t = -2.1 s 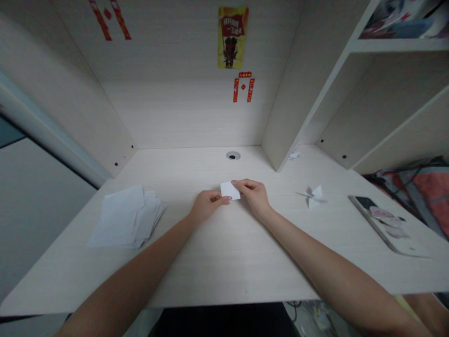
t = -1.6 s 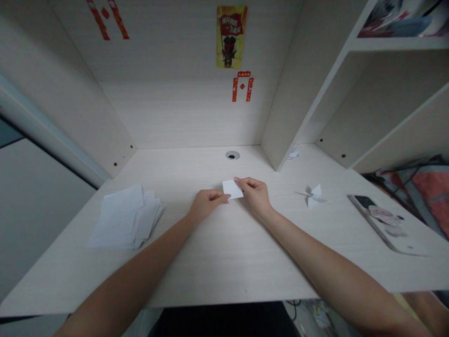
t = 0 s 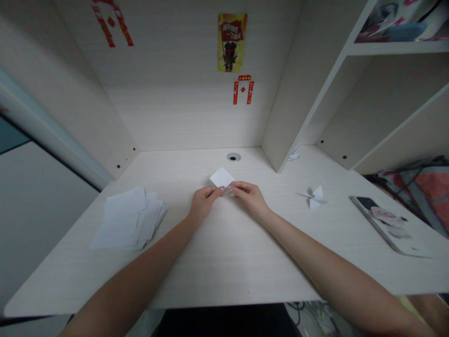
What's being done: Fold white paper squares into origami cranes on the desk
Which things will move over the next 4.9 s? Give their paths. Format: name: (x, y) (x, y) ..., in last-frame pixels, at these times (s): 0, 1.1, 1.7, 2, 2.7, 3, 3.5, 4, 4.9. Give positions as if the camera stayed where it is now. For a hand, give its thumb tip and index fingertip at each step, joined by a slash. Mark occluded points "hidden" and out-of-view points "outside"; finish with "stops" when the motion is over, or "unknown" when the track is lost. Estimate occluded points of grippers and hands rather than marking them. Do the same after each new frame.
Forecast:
folded white paper square: (222, 179) (226, 182) (232, 187) (230, 188) (235, 194) (235, 196) (232, 195) (229, 185) (228, 184)
right hand: (230, 188)/(228, 186) (246, 175)/(243, 179) (233, 186)/(233, 175) (230, 189)/(230, 181) (229, 191)/(229, 191) (245, 175)/(244, 177) (231, 187)/(230, 188) (232, 188)/(234, 184) (229, 191)/(228, 189)

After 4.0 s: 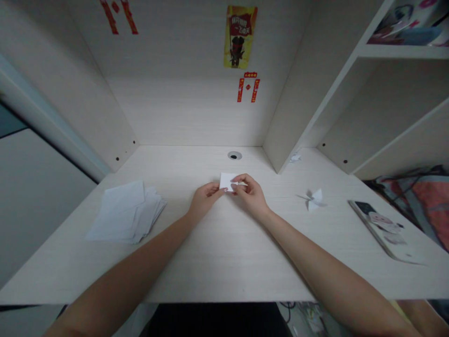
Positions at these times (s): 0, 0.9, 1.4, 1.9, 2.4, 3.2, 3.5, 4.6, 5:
left hand: (227, 190)/(227, 189) (222, 185)/(224, 190) (222, 186)/(225, 191) (227, 191)/(225, 184) (222, 187)/(222, 183) (224, 188)/(215, 187) (225, 188)/(213, 190) (228, 190)/(225, 193) (227, 190)/(227, 191)

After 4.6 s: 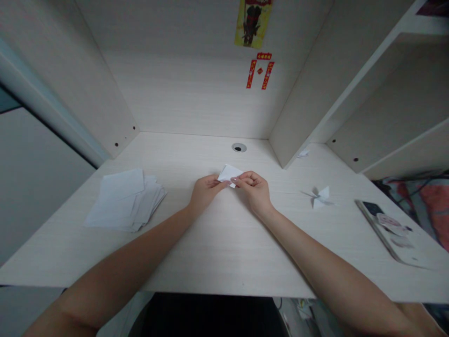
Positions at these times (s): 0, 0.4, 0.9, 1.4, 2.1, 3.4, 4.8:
right hand: (234, 180)/(240, 180) (235, 180)/(240, 180) (235, 180)/(239, 181) (234, 179)/(245, 184) (238, 176)/(248, 179) (233, 182)/(238, 190) (238, 175)/(241, 184)

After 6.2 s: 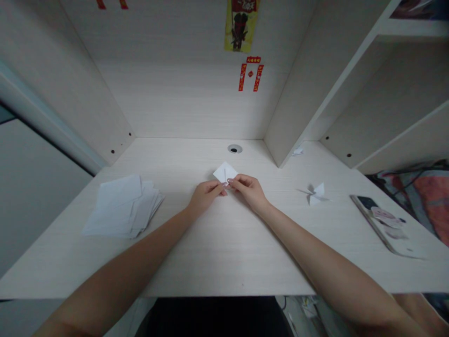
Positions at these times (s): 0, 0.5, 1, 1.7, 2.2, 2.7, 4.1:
left hand: (227, 185)/(227, 194) (221, 181)/(217, 175) (224, 181)/(223, 174) stops
right hand: (229, 181)/(230, 186) (231, 182)/(235, 182) (234, 179)/(230, 173) (227, 187)/(225, 177) (228, 185)/(225, 176) (226, 188)/(223, 177) (229, 184)/(230, 178)

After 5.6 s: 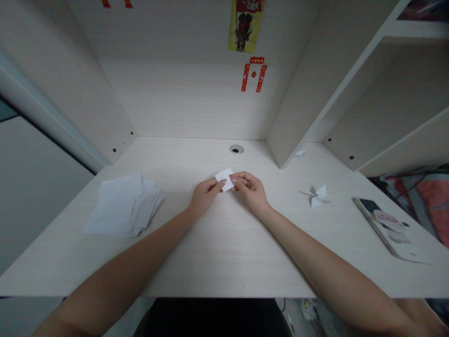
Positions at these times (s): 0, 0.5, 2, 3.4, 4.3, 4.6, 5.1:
folded white paper square: (225, 180) (225, 177) (223, 179) (225, 178) (228, 174) (234, 170) (227, 175)
left hand: (226, 182)/(224, 192) (224, 180)/(222, 190) (229, 185)/(228, 187) (224, 182)/(223, 189) (225, 183)/(225, 177) (226, 184)/(218, 167) (227, 186)/(224, 172)
right hand: (233, 180)/(231, 178) (232, 179)/(230, 184) (231, 181)/(230, 186) (230, 183)/(230, 189) (234, 177)/(230, 178) (234, 179)/(232, 173) (231, 182)/(229, 181)

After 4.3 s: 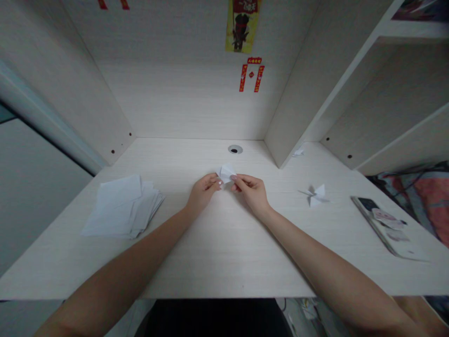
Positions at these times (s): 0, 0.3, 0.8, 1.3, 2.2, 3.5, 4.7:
left hand: (224, 183)/(224, 177) (225, 185)/(217, 167) (226, 186)/(223, 172) (223, 183)/(223, 178) (225, 183)/(219, 172) (224, 183)/(225, 188) (224, 183)/(224, 191)

